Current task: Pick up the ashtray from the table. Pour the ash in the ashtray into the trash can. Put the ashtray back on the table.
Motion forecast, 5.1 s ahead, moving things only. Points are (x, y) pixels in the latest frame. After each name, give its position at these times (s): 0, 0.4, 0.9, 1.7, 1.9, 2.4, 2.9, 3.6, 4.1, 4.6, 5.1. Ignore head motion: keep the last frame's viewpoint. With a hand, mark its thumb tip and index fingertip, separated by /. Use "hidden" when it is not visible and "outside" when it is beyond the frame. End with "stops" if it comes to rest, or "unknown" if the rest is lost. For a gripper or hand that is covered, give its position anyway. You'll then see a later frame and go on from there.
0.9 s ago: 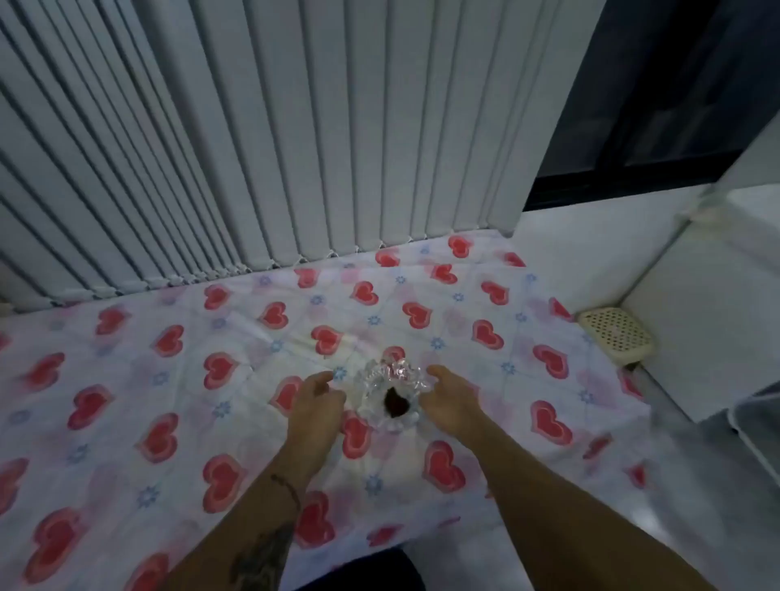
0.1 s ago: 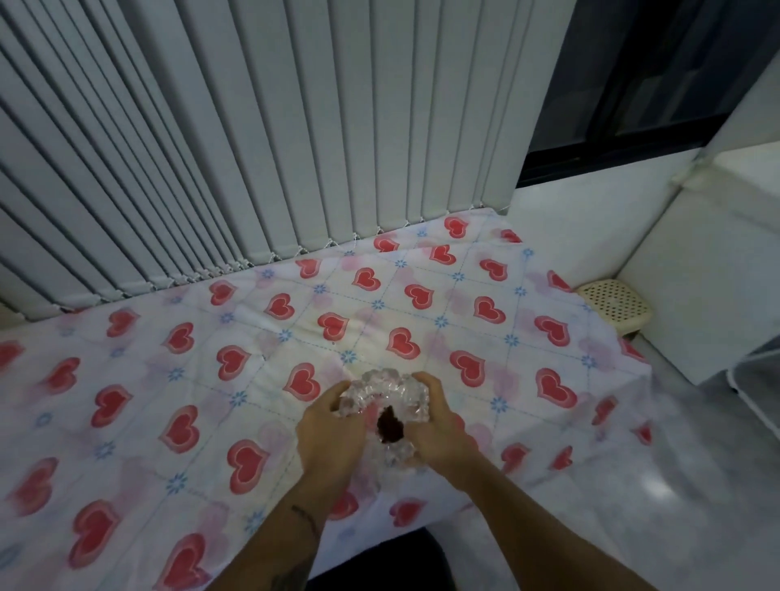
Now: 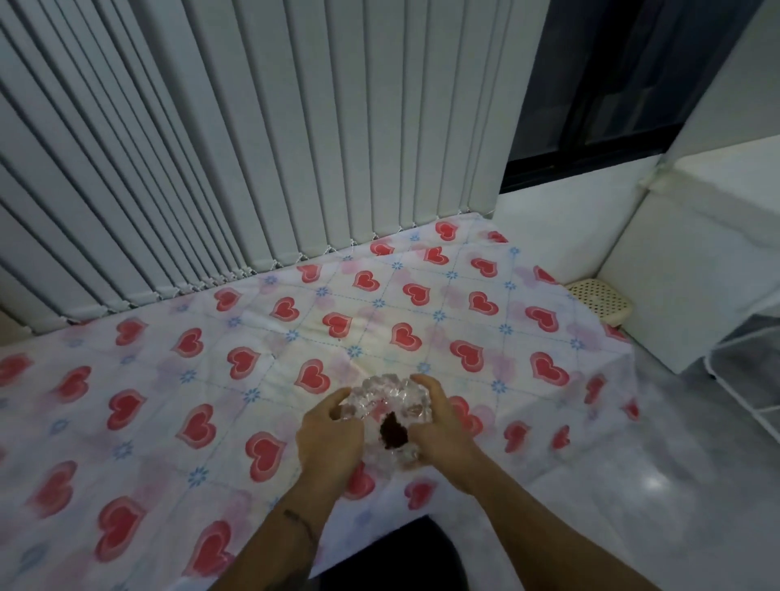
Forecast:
clear glass ashtray: (386, 420) outside outside outside outside outside outside outside outside outside (294, 530)
left hand: (353, 421)/(356, 388) outside/(303, 563) outside outside/(330, 563) outside/(326, 565) outside/(325, 565) outside/(371, 552) outside/(377, 569) outside/(375, 573) outside (266, 522)/(275, 524)
right hand: (407, 434)/(407, 379) outside/(360, 570) outside outside/(407, 577) outside/(401, 576) outside/(366, 587) outside/(375, 584) outside/(390, 575) outside/(389, 583) outside (341, 520)/(341, 452)

